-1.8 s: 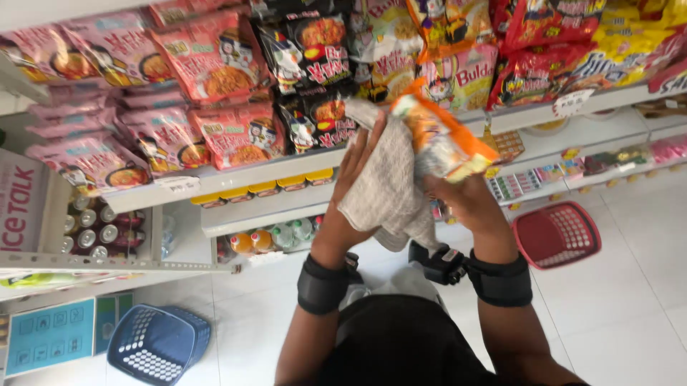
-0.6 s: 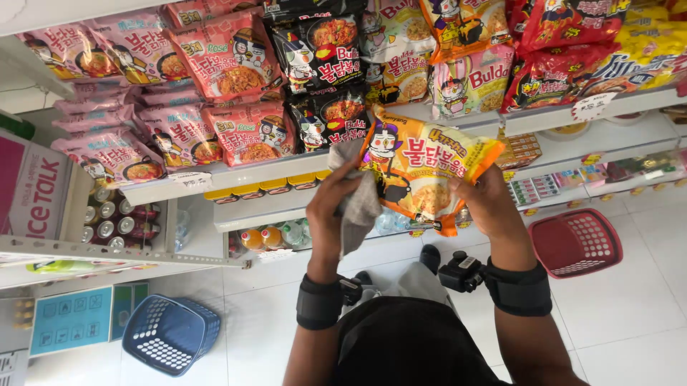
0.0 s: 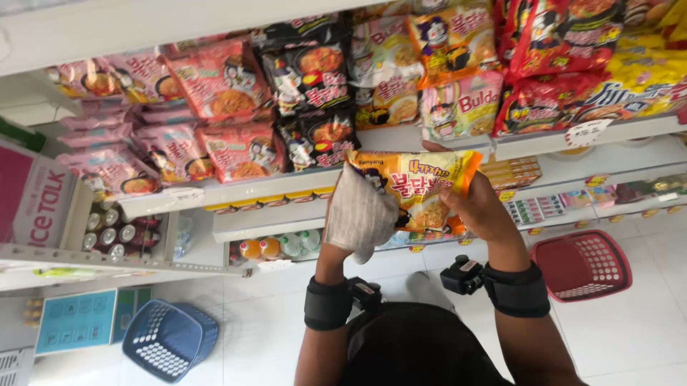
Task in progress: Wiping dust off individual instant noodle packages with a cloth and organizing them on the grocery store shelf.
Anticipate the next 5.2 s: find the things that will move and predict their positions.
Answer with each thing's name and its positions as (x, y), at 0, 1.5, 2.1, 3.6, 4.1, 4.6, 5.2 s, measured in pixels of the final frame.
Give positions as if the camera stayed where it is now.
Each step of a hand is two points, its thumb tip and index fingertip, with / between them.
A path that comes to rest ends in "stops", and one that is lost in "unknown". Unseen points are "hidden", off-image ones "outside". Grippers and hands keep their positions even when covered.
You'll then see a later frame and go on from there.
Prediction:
grey cloth: (360, 214) (462, 202) (382, 178) (384, 165) (391, 140) (410, 122) (449, 122)
orange Buldak noodle packet: (416, 191) (501, 172) (412, 122) (396, 117) (391, 106) (380, 119) (380, 119)
orange Buldak noodle packet: (455, 43) (455, 43) (455, 43) (455, 43) (455, 43) (455, 43) (475, 51)
left hand: (372, 187)/(355, 161) (475, 195)/(472, 166) (391, 185)/(371, 157) (388, 175)/(382, 137) (398, 150)/(387, 112) (426, 125)/(419, 92) (460, 122)/(447, 83)
right hand: (441, 191)/(433, 150) (503, 187)/(500, 161) (436, 127)/(445, 111) (416, 155)/(413, 121) (413, 156)/(401, 127) (483, 108)/(476, 81) (477, 99)/(472, 60)

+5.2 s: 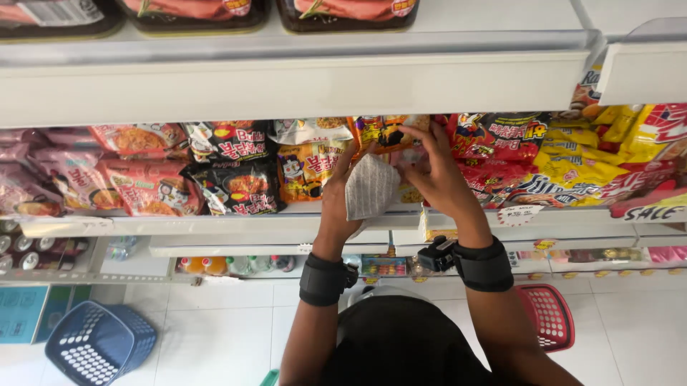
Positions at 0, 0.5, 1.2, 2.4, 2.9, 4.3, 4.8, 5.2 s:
grey cloth: (371, 188) (359, 195) (354, 213) (231, 257) (277, 250) (260, 279) (250, 281) (234, 292)
orange Buldak noodle packet: (389, 131) (388, 141) (390, 160) (249, 250) (251, 267) (220, 287) (200, 301) (196, 301)
left hand: (383, 190)/(374, 147) (359, 185)/(357, 150) (361, 205)/(361, 171) (256, 258)/(239, 211) (283, 245)/(273, 204) (263, 257)/(254, 222) (255, 260)/(252, 241) (245, 264)/(240, 251)
right hand: (406, 167)/(402, 128) (422, 151)/(451, 108) (414, 184)/(430, 151) (313, 261)/(345, 204) (303, 282)/(318, 242) (272, 283)/(299, 224) (266, 301)/(272, 241) (267, 305)/(257, 246)

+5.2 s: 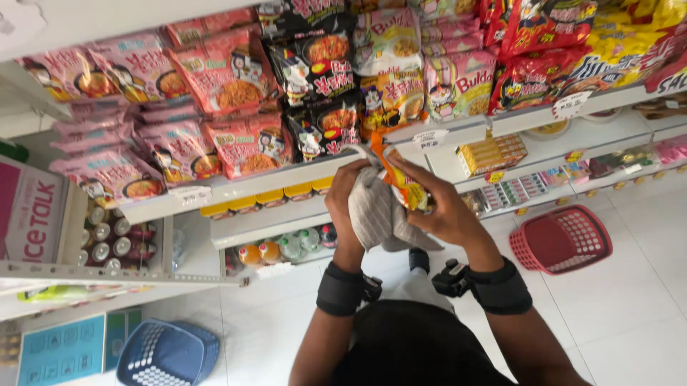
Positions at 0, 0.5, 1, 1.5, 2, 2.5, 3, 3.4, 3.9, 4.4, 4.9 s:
grey cloth: (376, 212) (376, 205) (389, 181) (462, 148) (415, 183) (424, 170) (395, 174) (430, 183) (432, 184) (431, 186) (404, 186)
orange Buldak noodle packet: (401, 177) (397, 168) (418, 129) (516, 74) (465, 125) (481, 121) (477, 122) (484, 116) (489, 126) (471, 120) (433, 118)
left hand: (381, 183)/(374, 171) (377, 182)/(368, 171) (390, 160)/(383, 148) (454, 155)/(458, 112) (419, 157)/(400, 137) (411, 153)/(404, 140) (355, 168)/(368, 154) (438, 164)/(418, 145) (432, 169)/(424, 152) (446, 174)/(433, 151) (418, 183)/(388, 164)
right hand: (409, 216)/(394, 159) (407, 207)/(393, 153) (420, 169)/(413, 113) (518, 97)/(514, 52) (489, 132)/(481, 85) (487, 135)/(481, 103) (499, 126)/(492, 103) (506, 130)/(498, 86) (493, 147)/(484, 110) (485, 125)/(478, 99) (468, 145)/(459, 120)

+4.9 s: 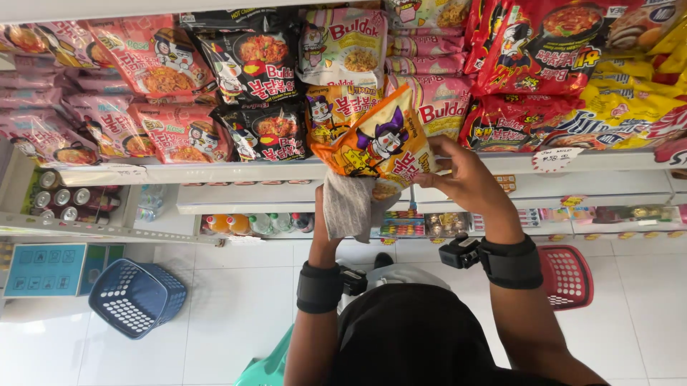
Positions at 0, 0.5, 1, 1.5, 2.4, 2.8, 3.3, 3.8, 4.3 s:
grey cloth: (349, 206) (311, 196) (306, 176) (327, 166) (337, 170) (340, 180) (352, 182) (416, 149) (416, 161)
orange Buldak noodle packet: (378, 145) (377, 131) (345, 134) (330, 115) (342, 122) stops
pink and green Buldak noodle packet: (435, 105) (435, 105) (435, 105) (435, 105) (435, 105) (410, 108) (412, 115) (449, 117) (444, 101)
left hand: (364, 206)/(338, 178) (325, 196)/(317, 181) (318, 189)/(313, 163) (338, 177)/(344, 148) (353, 183)/(341, 140) (360, 188)/(338, 143) (358, 174)/(353, 151) (420, 135)/(422, 92) (424, 138)/(404, 122)
right hand: (416, 181)/(418, 149) (410, 141)/(417, 115) (389, 144)/(375, 110) (360, 127)/(361, 101) (381, 140)/(381, 115) (406, 118)/(427, 65) (412, 117)/(418, 91) (487, 125)/(495, 100) (501, 119)/(538, 84)

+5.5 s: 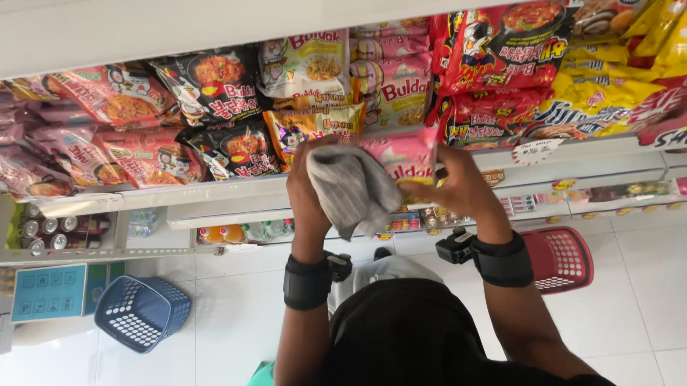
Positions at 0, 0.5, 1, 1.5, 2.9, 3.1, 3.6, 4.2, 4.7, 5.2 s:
grey cloth: (350, 188) (292, 174) (300, 218) (289, 214) (280, 198) (287, 198) (282, 200) (279, 205) (286, 200) (293, 207)
pink and green Buldak noodle packet: (399, 161) (390, 164) (338, 216) (339, 215) (302, 246) (301, 240) (300, 220) (295, 228) (299, 251) (298, 255)
left hand: (354, 169)/(338, 143) (290, 178)/(267, 142) (292, 230)/(285, 179) (298, 227)/(286, 204) (298, 234)/(279, 202) (309, 241)/(287, 203) (299, 245)/(278, 217) (310, 240)/(276, 199) (309, 235)/(282, 198) (305, 236)/(289, 209)
right hand: (403, 189)/(407, 155) (404, 187)/(420, 157) (342, 232)/(353, 203) (361, 220)/(375, 189) (309, 267)/(303, 204) (309, 255)/(323, 190) (311, 245)/(325, 182) (309, 257)/(317, 190) (304, 259)/(309, 196) (323, 238)/(311, 200)

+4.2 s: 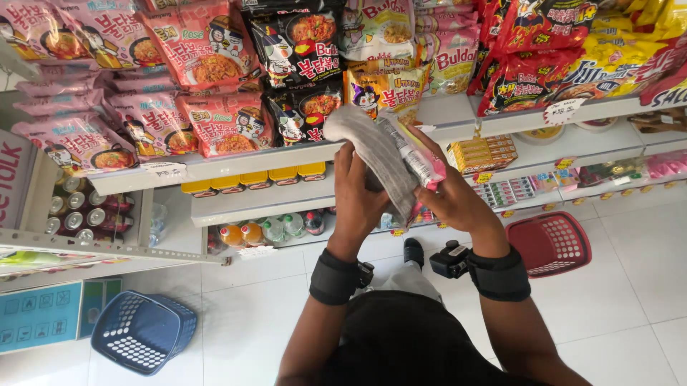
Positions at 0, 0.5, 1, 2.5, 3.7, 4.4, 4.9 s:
grey cloth: (372, 152) (379, 147) (385, 153) (377, 152) (432, 147) (342, 113) (364, 102)
pink and green Buldak noodle packet: (413, 153) (418, 174) (417, 178) (422, 140) (448, 75) (415, 69) (398, 66)
left hand: (400, 184)/(372, 145) (399, 180)/(376, 145) (393, 183)/(386, 153) (390, 170)/(368, 139) (416, 127)/(415, 110) (327, 97)/(320, 97) (360, 96)/(356, 77)
right hand: (413, 190)/(413, 132) (411, 190)/(404, 139) (430, 168)/(406, 142) (455, 146)/(434, 126) (490, 97)/(484, 71) (446, 58)/(444, 44) (410, 56)/(423, 40)

